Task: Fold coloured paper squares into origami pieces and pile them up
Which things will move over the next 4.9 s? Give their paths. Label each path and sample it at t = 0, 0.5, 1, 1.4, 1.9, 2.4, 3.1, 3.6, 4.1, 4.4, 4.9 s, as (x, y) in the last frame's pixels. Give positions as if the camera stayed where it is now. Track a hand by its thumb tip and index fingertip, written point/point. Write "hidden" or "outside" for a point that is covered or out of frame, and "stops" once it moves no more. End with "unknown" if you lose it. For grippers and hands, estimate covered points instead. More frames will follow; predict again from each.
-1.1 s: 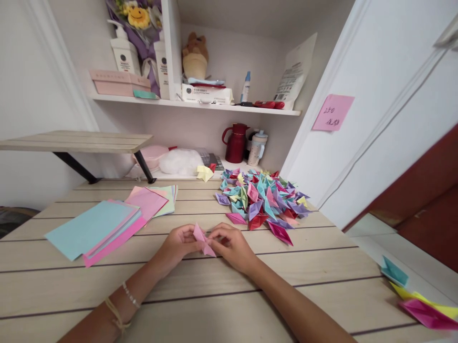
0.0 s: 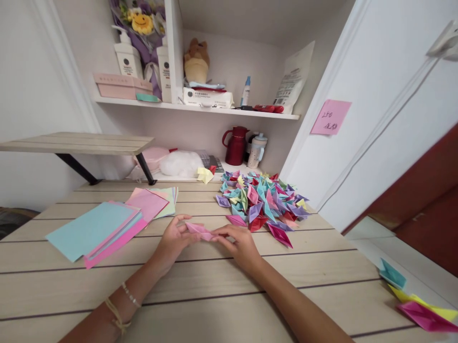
light pink paper square: (148, 204) (148, 204) (148, 204) (148, 202) (146, 202) (191, 216) (208, 236) (205, 210) (202, 221) (194, 219) (210, 229)
left hand: (200, 234)/(190, 220) (175, 220)/(174, 209) (166, 210)/(171, 207) (164, 219)/(164, 210) (155, 216)/(157, 215) (173, 212)/(173, 211) (188, 224)/(189, 222) (182, 216)/(188, 205) (194, 227)/(197, 213) (190, 224)/(189, 213) (203, 241)/(204, 229)
right hand: (215, 240)/(211, 237) (258, 203)/(272, 186) (256, 204)/(234, 206) (263, 205)/(229, 203) (253, 208)/(223, 209) (220, 235)/(219, 213) (230, 222)/(228, 224) (227, 229)/(219, 210) (222, 238)/(213, 216) (216, 247)/(205, 230) (216, 238)/(216, 235)

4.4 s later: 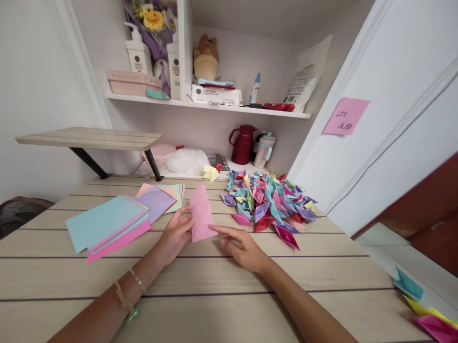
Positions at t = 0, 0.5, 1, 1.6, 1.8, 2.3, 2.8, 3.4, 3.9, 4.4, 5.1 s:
light pink paper square: (201, 215) (217, 226) (216, 223) (214, 231) (210, 241) (211, 231) (214, 232) (212, 242) (215, 244) (211, 240) (206, 239)
left hand: (196, 220)/(195, 210) (208, 238)/(210, 226) (207, 232)/(198, 221) (200, 222)/(210, 227) (202, 224)/(209, 222) (209, 236)/(210, 222) (209, 239)/(205, 217) (213, 248)/(210, 222) (211, 238)/(210, 229) (205, 238)/(207, 219) (199, 235)/(205, 236)
right hand: (222, 244)/(211, 227) (221, 235)/(221, 233) (223, 232)/(219, 220) (226, 230)/(221, 227) (223, 238)/(217, 234) (219, 241)/(217, 239) (222, 234)/(224, 221) (220, 233)/(214, 230) (218, 234)/(212, 228) (214, 248)/(211, 221) (208, 246)/(212, 223)

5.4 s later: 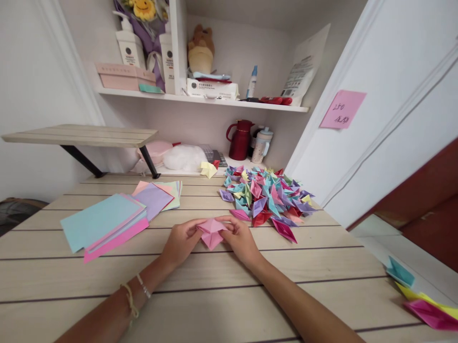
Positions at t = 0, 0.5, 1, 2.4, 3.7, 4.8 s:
left hand: (204, 231)/(210, 222) (204, 231)/(204, 220) (203, 225)/(204, 221) (208, 237)/(211, 237) (204, 228)/(202, 215) (202, 223)/(202, 221)
right hand: (218, 232)/(215, 221) (222, 227)/(219, 224) (221, 225)/(221, 229) (216, 234)/(212, 233) (224, 235)/(212, 230) (228, 226)/(222, 219)

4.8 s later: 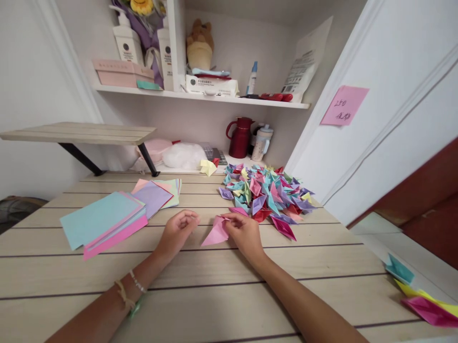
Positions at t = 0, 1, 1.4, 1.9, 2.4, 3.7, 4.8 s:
left hand: (201, 221)/(201, 219) (204, 228)/(205, 223) (206, 233)/(208, 224) (206, 228)/(206, 227) (210, 238)/(208, 222) (207, 233)/(207, 227) (206, 230)/(206, 220)
right hand: (227, 224)/(221, 217) (216, 233)/(211, 220) (219, 228)/(213, 219) (219, 226)/(213, 224) (214, 236)/(210, 221) (216, 231)/(211, 229) (217, 231)/(216, 231)

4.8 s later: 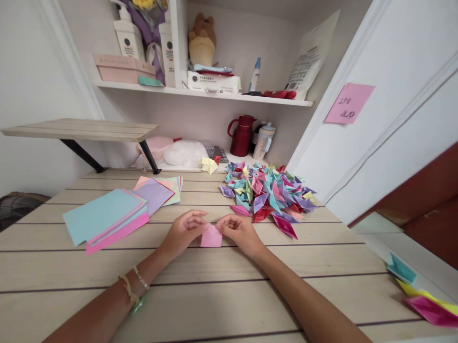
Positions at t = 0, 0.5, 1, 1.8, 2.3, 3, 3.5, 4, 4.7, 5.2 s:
light pink paper square: (211, 236) (209, 213) (211, 222) (211, 217) (210, 230) (214, 226) (213, 228) (214, 227) (211, 225) (210, 232)
left hand: (207, 227)/(207, 217) (203, 220)/(201, 218) (204, 223)/(206, 219) (205, 222)/(208, 223) (211, 229)/(210, 222) (209, 227)/(206, 226) (213, 232)/(211, 225) (216, 235)/(214, 222) (208, 226)/(210, 222) (210, 229)/(214, 234)

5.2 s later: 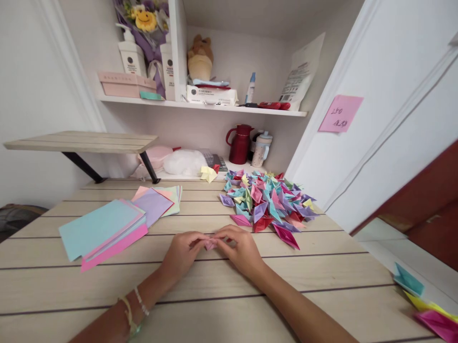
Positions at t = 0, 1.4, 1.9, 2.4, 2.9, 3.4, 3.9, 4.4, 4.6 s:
light pink paper square: (210, 244) (213, 235) (210, 234) (209, 240) (209, 241) (208, 236) (213, 232) stops
left hand: (210, 241)/(215, 246) (212, 246)/(209, 233) (213, 243)/(212, 228) (215, 249)/(209, 234) (216, 253)/(213, 233) (210, 236)/(210, 233) (207, 229)/(210, 233) (210, 234)/(216, 233) (212, 236)/(218, 235)
right hand: (216, 241)/(212, 240) (221, 236)/(220, 228) (221, 237)/(218, 235) (214, 242)/(211, 236) (214, 244)/(210, 243) (212, 243)/(214, 232) (216, 235)/(218, 225) (216, 234)/(215, 231) (215, 236)/(215, 232)

